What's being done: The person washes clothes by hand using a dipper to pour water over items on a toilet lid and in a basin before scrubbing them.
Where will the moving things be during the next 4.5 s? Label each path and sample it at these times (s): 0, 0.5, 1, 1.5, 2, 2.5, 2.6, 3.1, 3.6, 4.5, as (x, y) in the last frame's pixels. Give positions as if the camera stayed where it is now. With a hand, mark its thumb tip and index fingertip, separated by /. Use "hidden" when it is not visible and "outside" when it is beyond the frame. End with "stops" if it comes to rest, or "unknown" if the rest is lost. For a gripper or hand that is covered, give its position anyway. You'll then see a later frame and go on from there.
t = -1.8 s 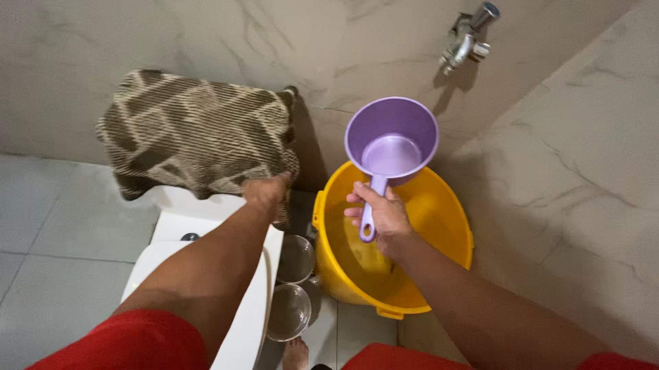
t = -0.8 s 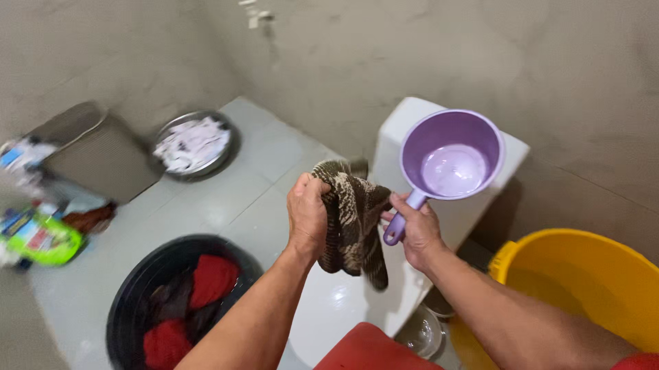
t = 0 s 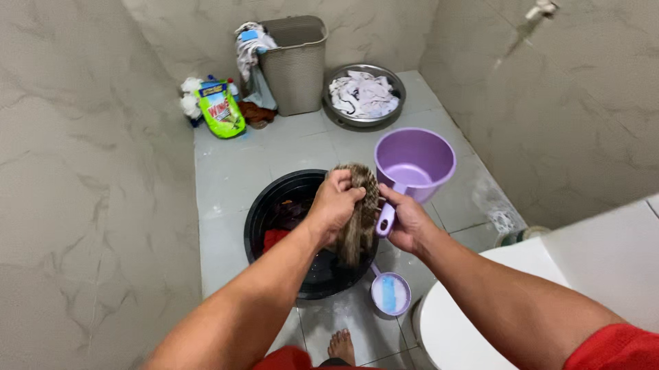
large purple plastic dipper: (414, 166) (413, 184) (483, 213) outside outside outside outside outside outside outside
brown patterned towel: (356, 214) (318, 235) (314, 227) stops
left hand: (365, 184)/(360, 169) (302, 215)/(306, 207) (392, 228)/(394, 220) (540, 300)/(542, 282) outside outside outside outside outside outside
right hand: (384, 187)/(375, 192) (392, 217)/(391, 220) (453, 245)/(454, 248) (607, 347)/(614, 354) outside outside outside outside outside outside

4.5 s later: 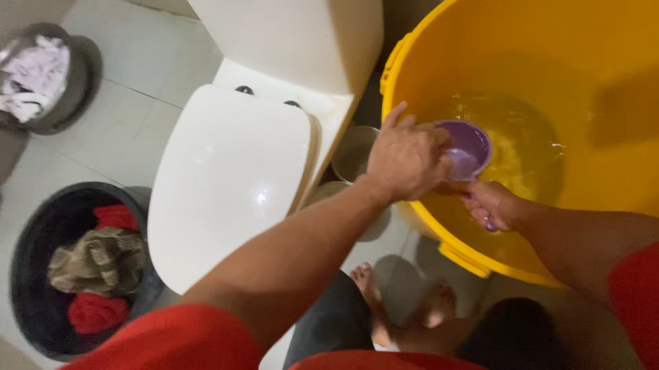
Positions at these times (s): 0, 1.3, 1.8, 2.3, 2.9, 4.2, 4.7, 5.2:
large purple plastic dipper: (461, 151) outside outside outside outside outside hidden hidden
left hand: (443, 159)/(447, 146) outside outside outside outside outside (112, 273)/(204, 295) (551, 85)/(531, 126)
right hand: (452, 181)/(469, 196) outside outside outside outside outside outside (641, 228)/(594, 219)

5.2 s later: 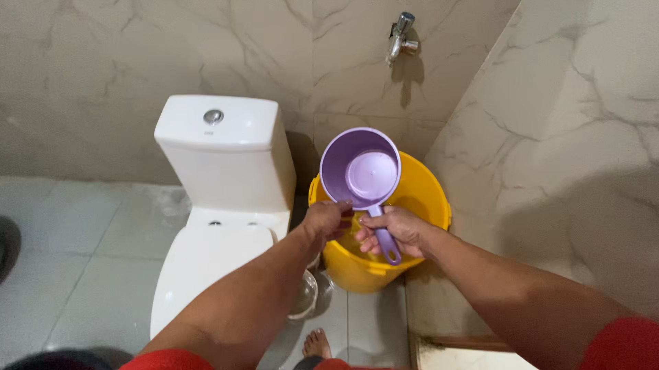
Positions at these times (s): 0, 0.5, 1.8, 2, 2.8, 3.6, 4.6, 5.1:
large purple plastic dipper: (360, 171) (380, 190) (356, 230) (360, 218) (284, 202) outside outside outside
left hand: (349, 200)/(353, 209) (344, 213)/(342, 211) (343, 230)/(347, 227) (342, 230)/(345, 223) (219, 326)/(218, 318) outside outside outside
right hand: (364, 218)/(363, 221) (382, 213)/(385, 219) (359, 251)/(364, 254) (366, 242)/(375, 243) (312, 234)/(325, 233) outside outside outside

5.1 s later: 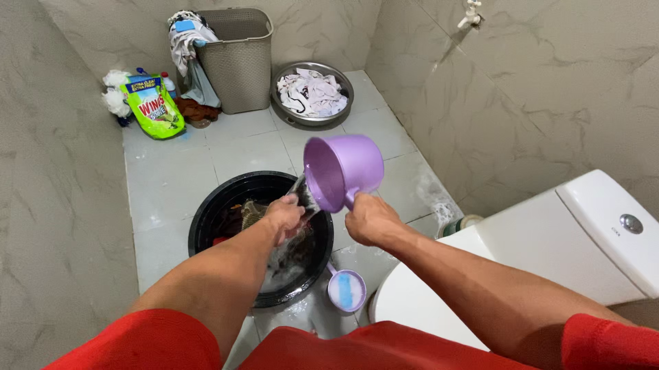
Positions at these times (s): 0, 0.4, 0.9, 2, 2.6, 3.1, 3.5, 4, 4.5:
large purple plastic dipper: (342, 172) (338, 139) (504, 224) outside outside outside outside outside outside
left hand: (303, 210)/(299, 197) (311, 205)/(305, 190) (408, 250)/(401, 233) outside outside outside outside outside outside
right hand: (357, 214)/(357, 204) (365, 216)/(371, 197) (490, 292)/(490, 275) outside outside outside outside outside outside

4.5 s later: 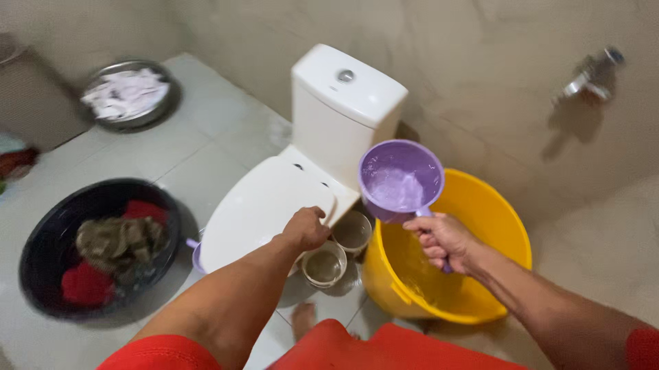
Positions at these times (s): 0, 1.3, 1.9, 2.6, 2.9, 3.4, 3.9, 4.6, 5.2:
large purple plastic dipper: (401, 181) (36, 179) (2, 132) outside (126, 135) (297, 157) (482, 221) (462, 249) (421, 268)
left hand: (326, 230)/(321, 217) (46, 213)/(22, 208) (40, 212)/(32, 205) (57, 226)/(54, 211) (100, 213)/(106, 196) (241, 188)/(242, 175) (386, 221)/(387, 203) (416, 226)/(419, 214) (407, 230)/(408, 227)
right hand: (409, 225)/(424, 228) (58, 209)/(74, 216) (45, 178)/(57, 163) (64, 174)/(74, 161) (138, 181)/(149, 172) (286, 198)/(293, 200) (459, 247)/(462, 254) (454, 271)/(453, 280) (402, 290)/(405, 295)

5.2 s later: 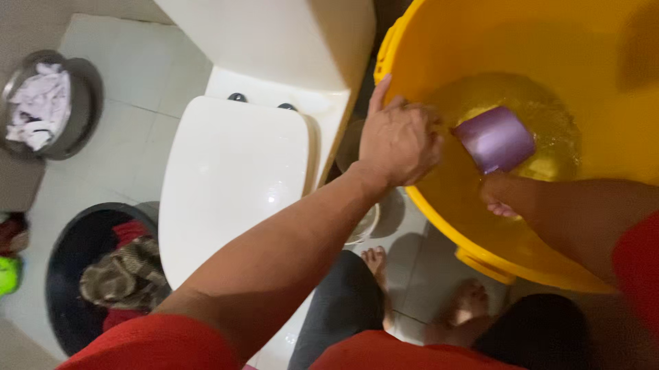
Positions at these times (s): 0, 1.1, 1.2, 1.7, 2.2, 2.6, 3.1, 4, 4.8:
large purple plastic dipper: (494, 141) outside hidden outside outside outside outside outside outside
left hand: (439, 137)/(438, 123) (320, 202)/(324, 169) (248, 241)/(255, 193) outside outside outside outside outside outside
right hand: (471, 190)/(481, 198) outside outside outside outside outside outside outside outside

